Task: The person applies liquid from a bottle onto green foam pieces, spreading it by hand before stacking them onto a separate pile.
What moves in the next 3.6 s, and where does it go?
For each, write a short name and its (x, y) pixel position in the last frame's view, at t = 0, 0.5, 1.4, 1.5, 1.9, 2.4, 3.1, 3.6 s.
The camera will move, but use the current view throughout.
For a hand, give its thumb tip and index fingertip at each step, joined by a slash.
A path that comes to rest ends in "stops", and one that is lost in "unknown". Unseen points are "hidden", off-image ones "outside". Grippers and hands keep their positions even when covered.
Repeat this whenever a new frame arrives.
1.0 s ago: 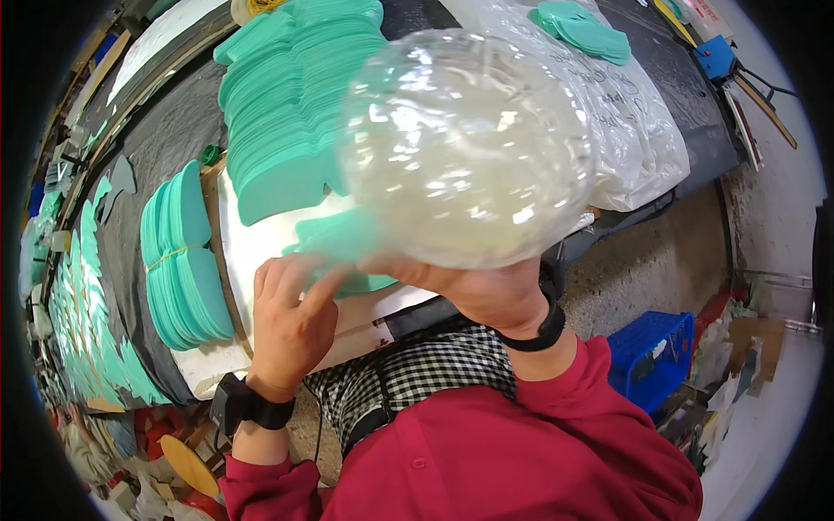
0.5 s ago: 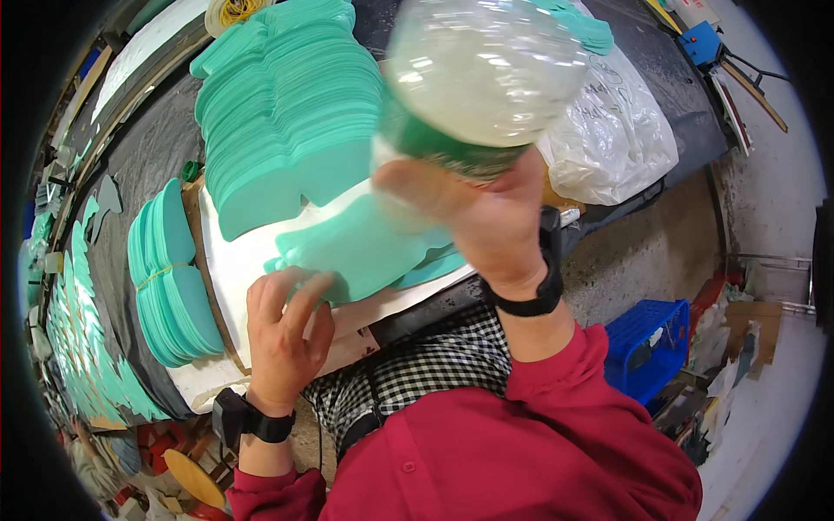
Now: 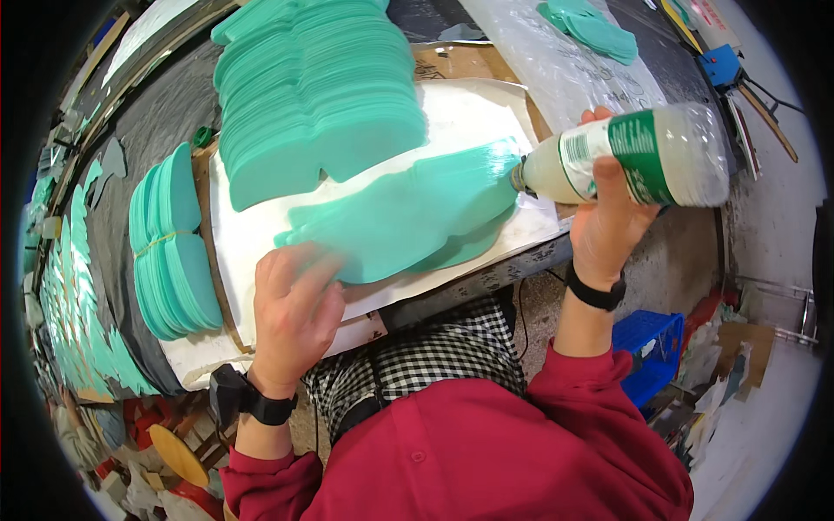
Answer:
clear plastic bottle with green label: (623, 159) (383, 215) (576, 224) (610, 198) (652, 198) (652, 194) (593, 185) (622, 189)
left hand: (326, 286)/(339, 258) (269, 314)/(258, 288) (295, 276)/(319, 251) (295, 270)/(315, 247) (455, 229)/(458, 129) (458, 229)/(475, 137) (304, 180)/(255, 114) (274, 170)/(221, 117)
right hand: (601, 155)/(636, 117) (319, 307)/(349, 133) (489, 271)/(559, 148) (566, 214)/(614, 137) (686, 199)/(673, 166) (678, 196)/(673, 158) (622, 187)/(608, 148) (657, 187)/(616, 148)

